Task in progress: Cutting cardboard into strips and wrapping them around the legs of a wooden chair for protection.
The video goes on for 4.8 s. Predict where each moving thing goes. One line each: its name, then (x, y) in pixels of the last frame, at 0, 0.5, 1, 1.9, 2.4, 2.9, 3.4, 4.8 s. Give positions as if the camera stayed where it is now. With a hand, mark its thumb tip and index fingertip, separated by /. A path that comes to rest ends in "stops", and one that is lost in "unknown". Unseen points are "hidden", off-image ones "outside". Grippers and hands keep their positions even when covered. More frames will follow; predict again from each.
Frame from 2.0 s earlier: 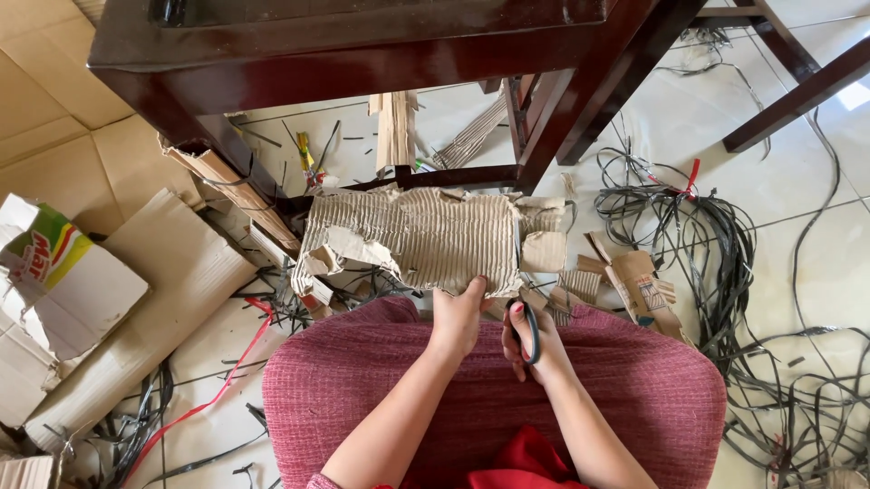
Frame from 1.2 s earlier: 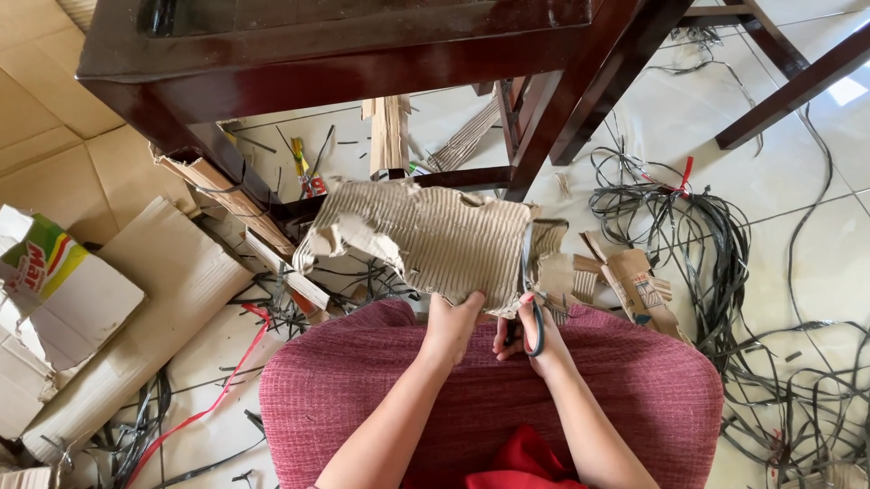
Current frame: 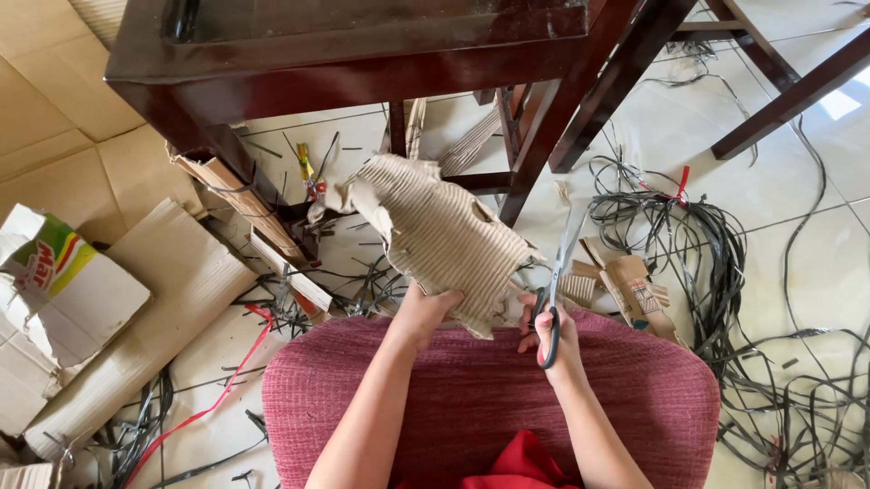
corrugated cardboard piece: (438, 238) (467, 244) (554, 292) (414, 202) (413, 207) stops
black-handled scissors: (553, 296) (574, 280) (699, 245) (504, 318) (527, 303) (530, 316) (527, 321) (505, 313)
left hand: (460, 290)/(451, 267) (489, 300)/(484, 289) (471, 304)/(431, 250) (403, 236)/(402, 215) (389, 221)/(390, 213) (391, 211)/(392, 203) (394, 216)/(395, 201) (386, 222)/(382, 199)
right hand: (541, 306)/(520, 301) (521, 306)/(537, 322) (649, 274)/(649, 259) (496, 343)/(508, 347) (536, 330)/(517, 325) (533, 343)/(535, 343) (514, 358)/(531, 342) (502, 318)/(512, 341)

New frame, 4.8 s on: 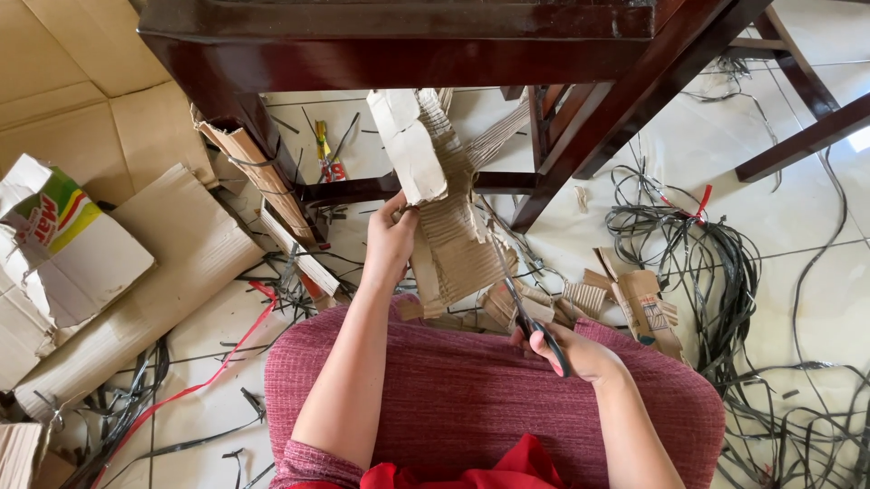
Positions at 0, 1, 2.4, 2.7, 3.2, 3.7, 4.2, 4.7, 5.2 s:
corrugated cardboard piece: (440, 204) (449, 210) (446, 211) (444, 208) (456, 210) (464, 211) (465, 210) (474, 217) (477, 220)
black-handled scissors: (523, 315) (518, 313) (516, 313) (520, 313) (519, 313) (515, 301) (510, 299) (516, 298) (520, 301)
left hand: (411, 210)/(409, 185) (427, 217)/(423, 195) (423, 220)/(421, 197) (420, 221)/(416, 194) (435, 224)/(425, 189) (432, 220)/(427, 189) (431, 222)/(430, 193) (445, 231)/(448, 208) (442, 229)/(448, 213)
right hand: (521, 320)/(527, 345) (514, 323)/(514, 351) (517, 322)/(512, 351) (512, 326)/(508, 356) (499, 323)/(515, 341) (512, 307)/(515, 341) (507, 312)/(503, 339) (508, 305)/(501, 334) (520, 306)/(506, 333)

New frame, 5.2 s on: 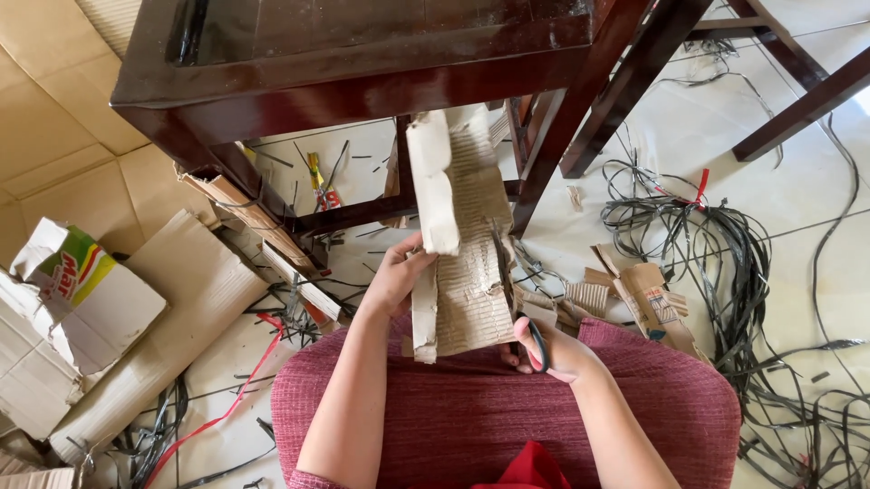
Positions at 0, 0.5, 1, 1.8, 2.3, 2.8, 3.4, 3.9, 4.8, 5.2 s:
corrugated cardboard piece: (465, 234) (476, 247) (470, 258) (478, 268) (484, 285) (481, 317) (489, 361) (499, 244) (424, 211) (420, 205)
black-handled scissors: (518, 310) (523, 285) (518, 305) (521, 294) (528, 283) (537, 288) (550, 296) (578, 266) (533, 323) (527, 319)
left hand: (432, 247)/(436, 230) (451, 260)/(456, 242) (482, 274)/(401, 203) (450, 257)/(429, 209) (466, 270)/(452, 216) (472, 300)/(469, 243) (494, 307)/(504, 282) (377, 244)/(460, 239) (399, 213)/(384, 173) (380, 206)/(355, 164)
right hand: (517, 315)/(508, 342) (517, 288)/(518, 318) (495, 296)/(515, 325) (512, 295)/(513, 325) (500, 299)/(507, 335) (528, 280)/(512, 324) (542, 290)/(552, 266) (578, 278)/(583, 277) (539, 340)/(536, 310) (531, 355)/(514, 333)

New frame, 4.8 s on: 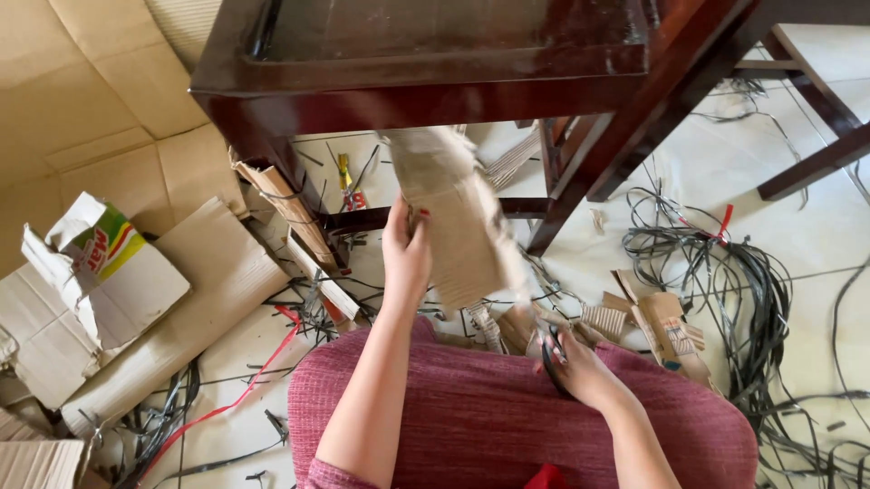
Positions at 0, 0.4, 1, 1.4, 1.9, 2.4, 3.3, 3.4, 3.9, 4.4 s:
corrugated cardboard piece: (451, 217) (447, 211) (450, 212) (461, 216) (459, 216) (477, 222) (490, 234) (492, 238) (472, 263) (478, 265)
black-handled scissors: (545, 340) (539, 335) (534, 337) (525, 320) (523, 322) (528, 318) (541, 333) (540, 331) (529, 330) (533, 325)
left hand: (427, 217)/(416, 177) (409, 209)/(388, 166) (414, 218)/(389, 177) (422, 217)/(409, 177) (421, 218)/(423, 181) (435, 227)/(448, 189) (458, 243)/(477, 229) (463, 246)/(482, 229) (455, 234)/(458, 221) (461, 244)/(472, 219)
right hand: (550, 357)/(549, 327) (541, 371)/(524, 348) (532, 366)/(522, 346) (531, 346)/(509, 359) (522, 342)/(529, 366) (529, 336)/(533, 359) (534, 325)/(531, 351) (535, 325)/(531, 352) (519, 346)/(525, 366) (523, 335)/(547, 365)

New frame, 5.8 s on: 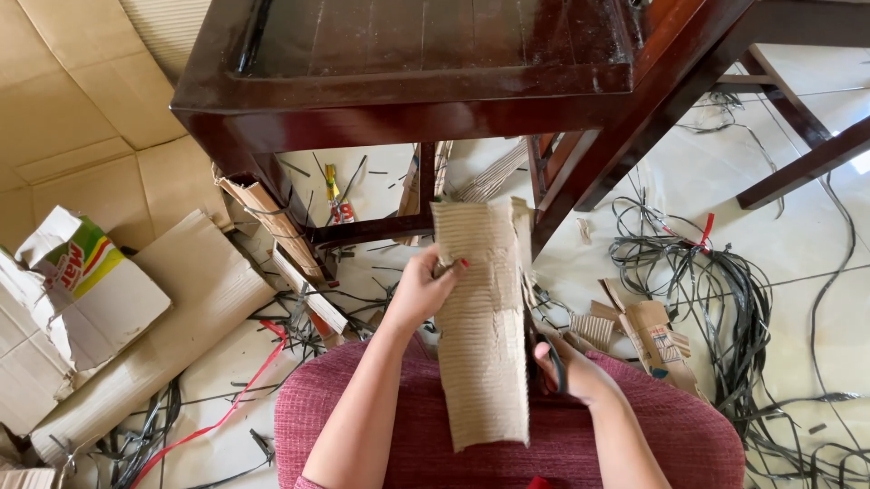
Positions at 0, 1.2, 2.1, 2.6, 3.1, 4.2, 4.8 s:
corrugated cardboard piece: (483, 323) (479, 331) (459, 300) (439, 232) (436, 225) (444, 240) (447, 244)
black-handled scissors: (540, 346) (535, 322) (515, 339) (506, 347) stops
left hand: (465, 266)/(472, 257) (470, 271)/(471, 266) (405, 238)/(413, 224) (345, 230)/(318, 209) (410, 251)/(406, 206) (396, 253)/(406, 242) (412, 259)/(412, 239)
right hand: (537, 342)/(522, 328) (528, 329)/(530, 365) (448, 297)/(453, 282) (436, 244)/(402, 218) (442, 253)/(427, 204) (476, 232)/(477, 234) (480, 247)/(480, 229)

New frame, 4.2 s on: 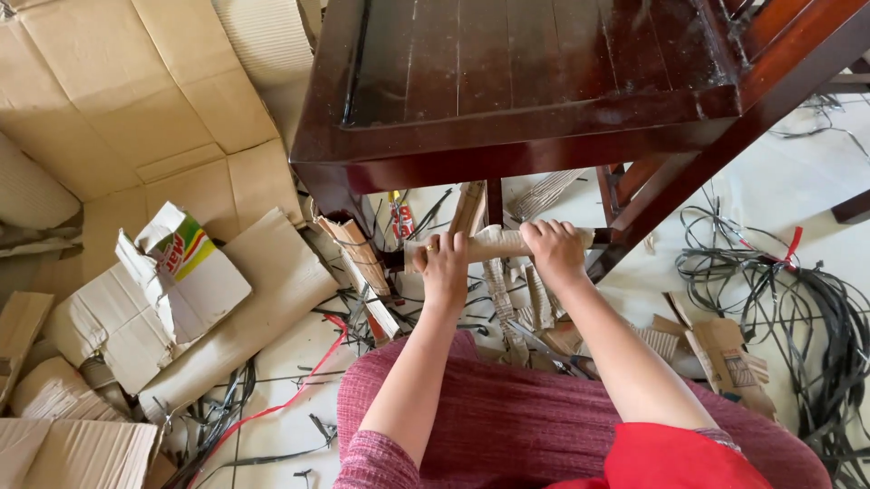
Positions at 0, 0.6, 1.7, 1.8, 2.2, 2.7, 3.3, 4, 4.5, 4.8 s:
black plastic tie string: hidden hidden hidden hidden hidden hidden hidden hidden (450, 340) (497, 325)
left hand: (451, 256)/(461, 245) (466, 262)/(467, 243) (484, 268)/(475, 225) (489, 274)/(472, 218) (491, 283)/(482, 226) (513, 373)/(483, 358) (494, 450)/(465, 420) (477, 373)/(469, 379) (447, 354)/(451, 366) (492, 311)/(492, 317)
right hand: (531, 239)/(532, 240) (534, 253)/(535, 235) (517, 262)/(514, 222) (516, 265)/(514, 222) (513, 268)/(518, 229) (508, 342)/(525, 309) (516, 428)/(532, 425) (448, 334)/(452, 331) (450, 337)/(455, 342) (501, 342)/(502, 340)

